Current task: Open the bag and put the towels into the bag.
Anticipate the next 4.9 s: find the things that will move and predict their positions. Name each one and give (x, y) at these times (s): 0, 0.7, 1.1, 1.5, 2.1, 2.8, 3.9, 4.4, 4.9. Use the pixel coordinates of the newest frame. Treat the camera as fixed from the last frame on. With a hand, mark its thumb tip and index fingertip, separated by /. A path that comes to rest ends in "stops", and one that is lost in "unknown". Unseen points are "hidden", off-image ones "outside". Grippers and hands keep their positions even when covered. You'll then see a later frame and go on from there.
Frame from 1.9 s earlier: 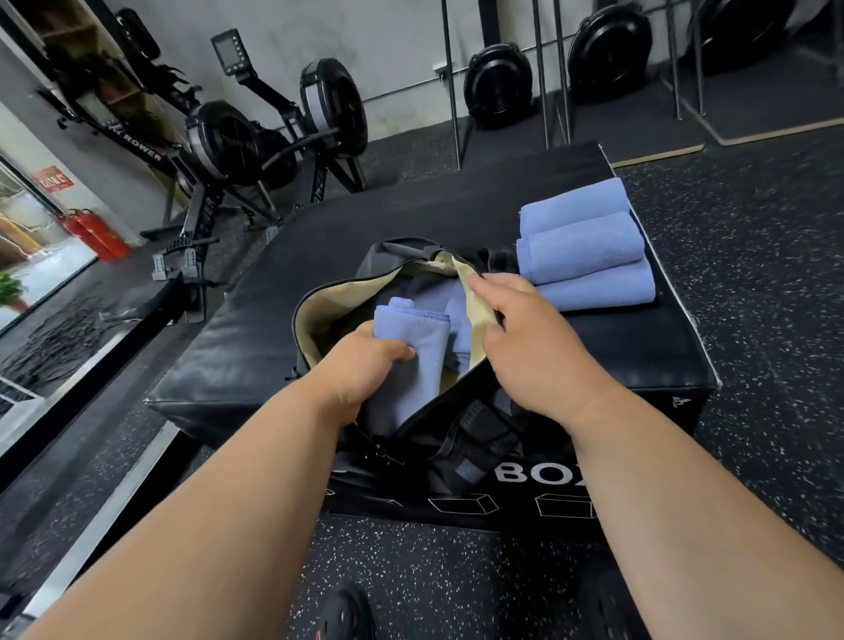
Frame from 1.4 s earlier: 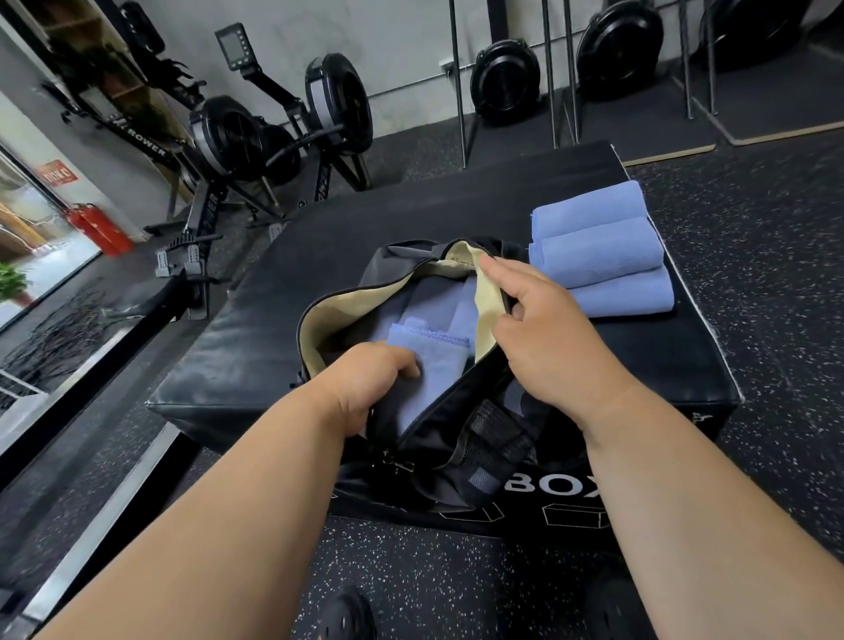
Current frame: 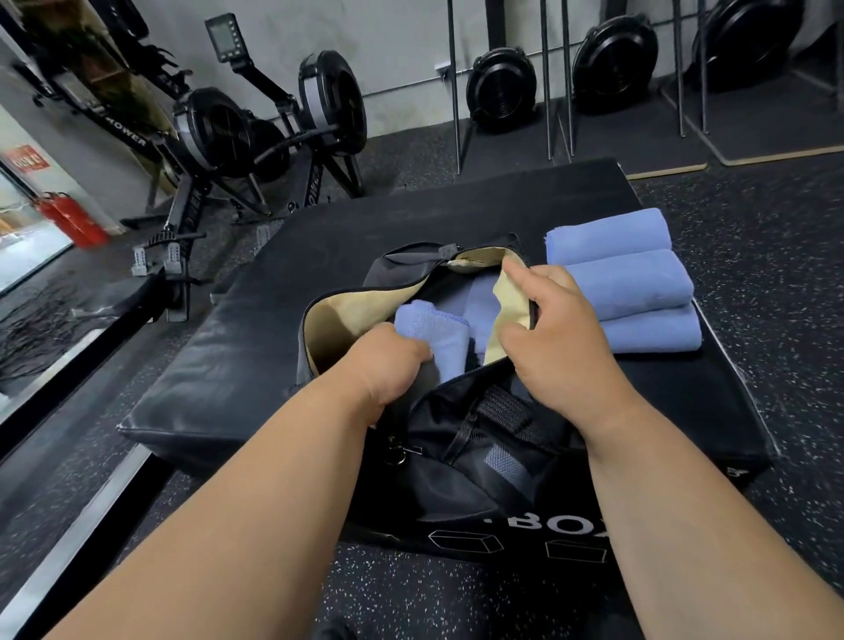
black duffel bag with beige lining: (435, 389) (438, 390) (434, 384) (433, 352) (433, 356) (435, 361) (459, 356) stops
folded blue towel: (430, 346) (399, 349) (387, 330) (389, 261) (389, 284) (424, 302) (462, 361) (455, 361) (464, 364)
left hand: (426, 350)/(421, 350) (374, 328)/(370, 328) (362, 307)/(358, 312) (363, 246)/(362, 255) (371, 276)/(377, 266) (402, 290)/(422, 259) (460, 387)/(475, 380) (459, 365)/(472, 385) (479, 401)/(474, 387)
right hand: (515, 317)/(505, 258) (512, 318)/(499, 262) (505, 325)/(488, 257) (517, 305)/(518, 215) (470, 329)/(457, 297) (516, 373)/(495, 395) (508, 371)/(492, 390) (507, 372)/(488, 391) (512, 378)/(495, 394)

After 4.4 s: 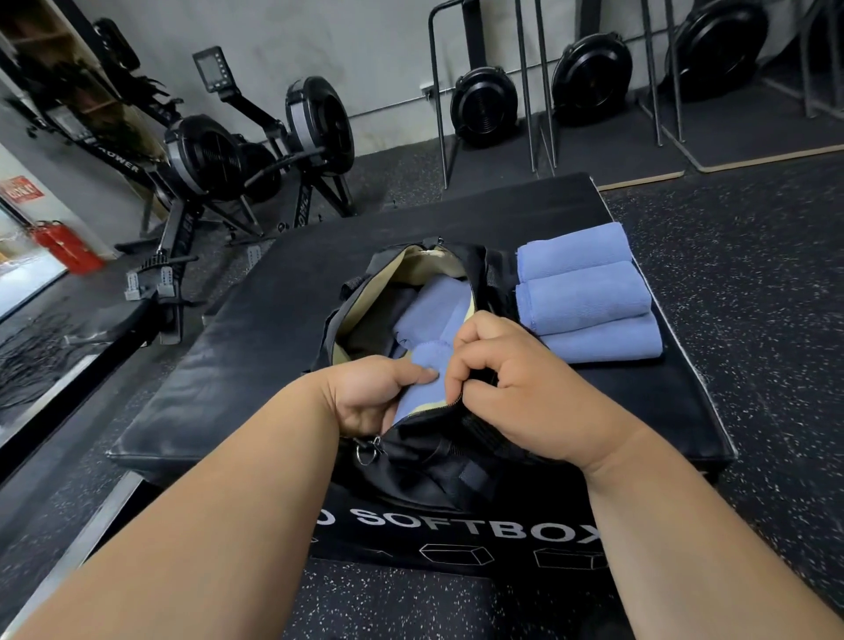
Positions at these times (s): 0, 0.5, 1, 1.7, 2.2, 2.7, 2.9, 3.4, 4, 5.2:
black duffel bag with beige lining: (425, 376) (419, 375) (418, 377) (426, 385) (436, 375) (431, 361) (433, 363) (447, 370) (513, 373) (513, 373)
folded blue towel: (425, 377) (435, 380) (441, 379) (444, 385) stops
folded blue towel: (584, 297) (584, 297) (584, 297) (584, 297) (584, 297) (584, 297) (584, 297) (584, 297) (584, 297) (611, 295)
left hand: (433, 380)/(446, 399) (452, 415)/(451, 401) (443, 410)/(449, 375) (387, 397)/(398, 376) (400, 348)/(406, 315) (421, 335)/(423, 355) (424, 332)/(430, 358) (419, 329)/(397, 358) (524, 261)/(522, 253) (547, 296)/(569, 262)
right hand: (469, 387)/(448, 406) (474, 392)/(454, 409) (476, 391)/(452, 406) (477, 392)/(451, 405) (486, 391)/(460, 402) (488, 382)/(465, 392) (487, 383)/(464, 392) (492, 376)/(464, 380) (601, 322)/(590, 329) (676, 266)/(650, 282)

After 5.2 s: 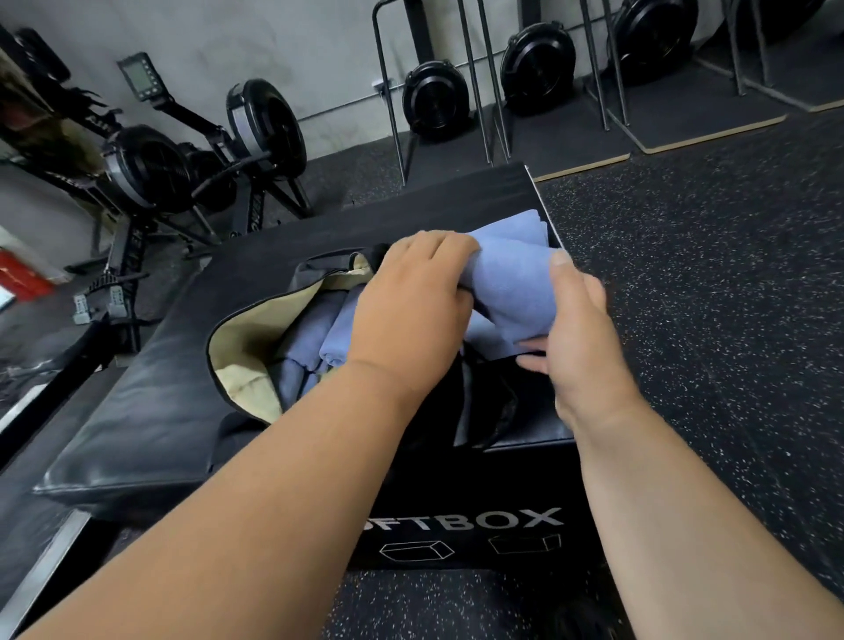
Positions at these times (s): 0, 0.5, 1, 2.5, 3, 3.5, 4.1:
black duffel bag with beige lining: (346, 369) (346, 369) (346, 369) (302, 399) (309, 392) (312, 394) (316, 396)
folded blue towel: (508, 284) (437, 313) (357, 317) (328, 369) (322, 372) (325, 386) (331, 392)
left hand: (442, 290)/(462, 254) (361, 321)/(380, 280) (296, 322)/(330, 315) (325, 369)/(339, 352) (325, 424)/(325, 388) (313, 437)/(319, 409) (287, 408)/(290, 399)
right hand: (556, 251)/(543, 268) (500, 262)/(425, 306) (404, 316)/(400, 301) (359, 371)/(387, 384) (357, 376)/(385, 388) (352, 378)/(381, 390) (346, 379)/(377, 393)

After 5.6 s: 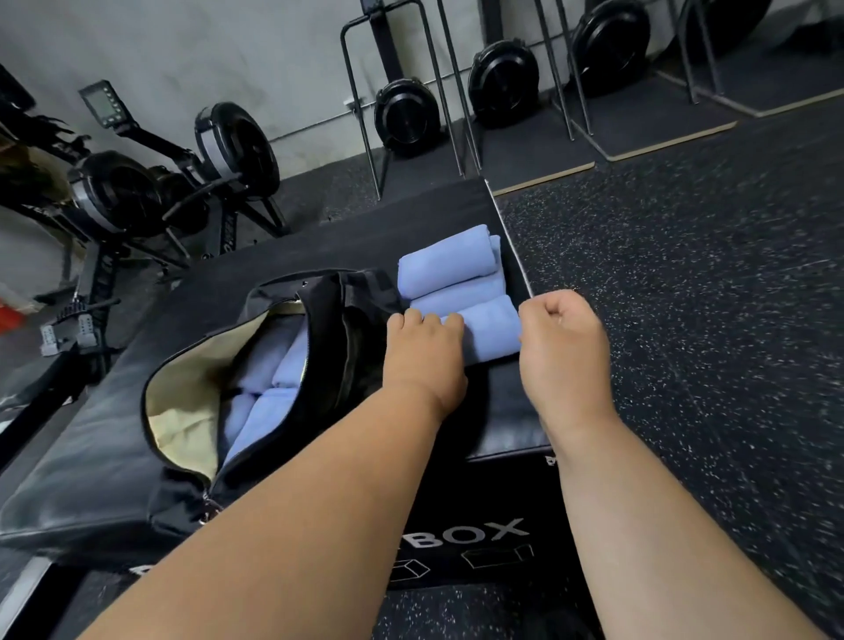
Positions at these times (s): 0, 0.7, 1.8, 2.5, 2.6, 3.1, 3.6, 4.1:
black duffel bag with beige lining: (283, 389) (283, 389) (283, 389) (283, 389) (283, 389) (283, 389) (282, 412) (274, 427)
folded blue towel: (472, 333) (459, 320) (354, 359) (226, 399) (223, 409) (218, 421) (230, 448) (238, 395)
left hand: (448, 367)/(447, 334) (405, 318)/(427, 296) (341, 347)/(344, 328) (205, 414)/(202, 423) (210, 420)/(205, 430) (212, 430)/(200, 439) (208, 465)/(231, 438) (220, 408)/(227, 397)
right hand: (532, 312)/(523, 318) (495, 303)/(473, 314) (387, 359)/(416, 370) (318, 372)/(308, 329) (306, 378)/(300, 320) (277, 400)/(267, 369) (246, 409)/(250, 408) (302, 369)/(340, 421)

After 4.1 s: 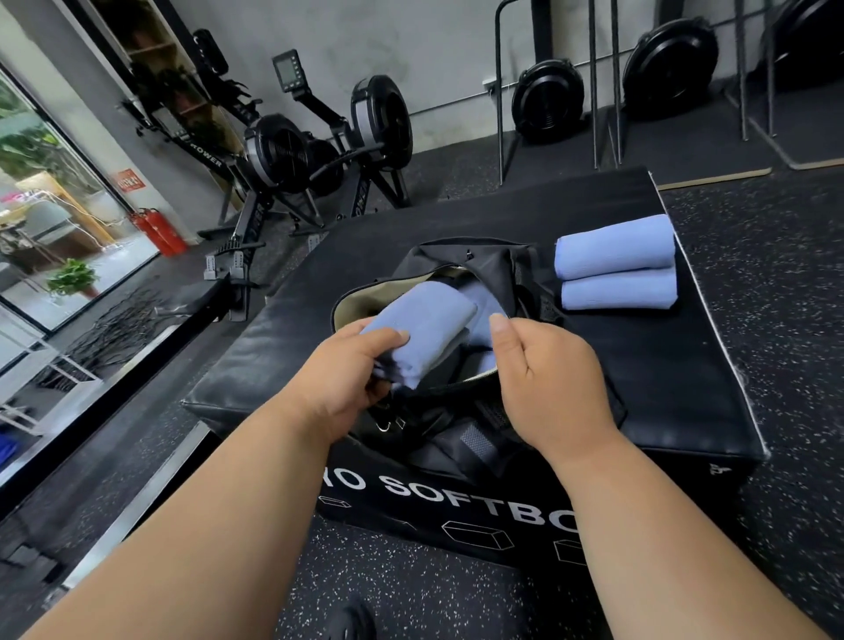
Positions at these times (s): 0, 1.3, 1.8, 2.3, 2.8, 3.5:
black duffel bag with beige lining: (455, 363) (464, 355) (467, 351) (467, 350) (470, 350) (477, 350)
folded blue towel: (419, 330) (439, 321) (431, 292) (426, 300) (424, 295) (419, 306)
left hand: (406, 337)/(409, 330) (420, 345)/(426, 347) (427, 305)/(423, 310) (411, 299)/(409, 303) (406, 306)/(402, 308) (402, 322)/(408, 316)
right hand: (505, 314)/(525, 370) (480, 354)/(506, 283) (485, 363)/(500, 283) (484, 368)/(496, 291) (489, 368)/(499, 293) (494, 367)/(507, 294)

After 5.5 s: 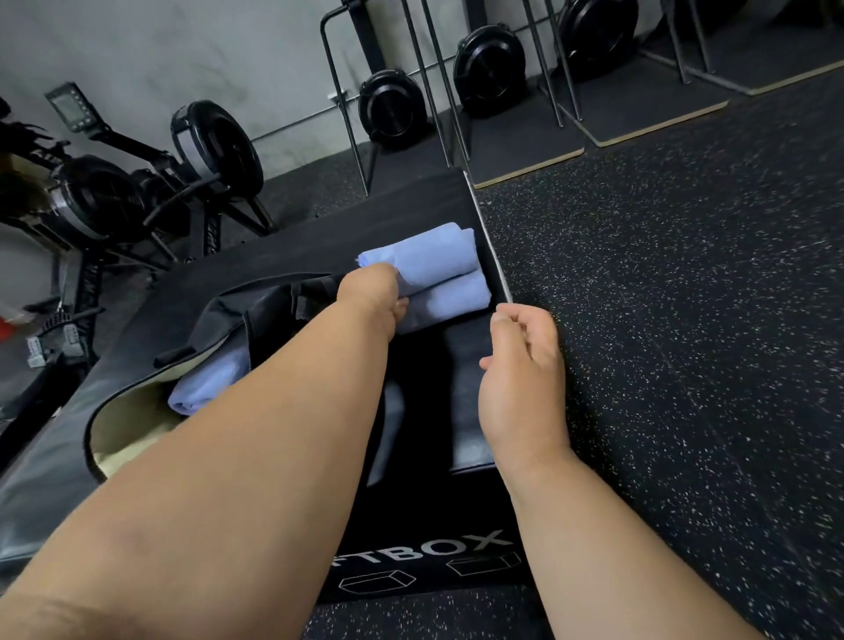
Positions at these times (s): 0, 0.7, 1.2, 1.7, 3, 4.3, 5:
black duffel bag with beige lining: (237, 369) (237, 369) (237, 369) (237, 369) (238, 414) (213, 426) (211, 431)
folded blue towel: (417, 259) (316, 369) (219, 422) (134, 399) (124, 448) (109, 463) (119, 468)
left hand: (387, 273)/(381, 275) (289, 344)/(259, 337) (170, 375)/(193, 341) (122, 466)/(177, 432) (2, 515)/(39, 460) (20, 515)/(56, 461) (330, 373)/(342, 334)
right hand: (502, 316)/(492, 308) (360, 351)/(394, 301) (258, 411)/(247, 387) (195, 391)/(163, 351) (140, 470)/(153, 420) (161, 460)/(151, 419) (427, 332)/(391, 327)

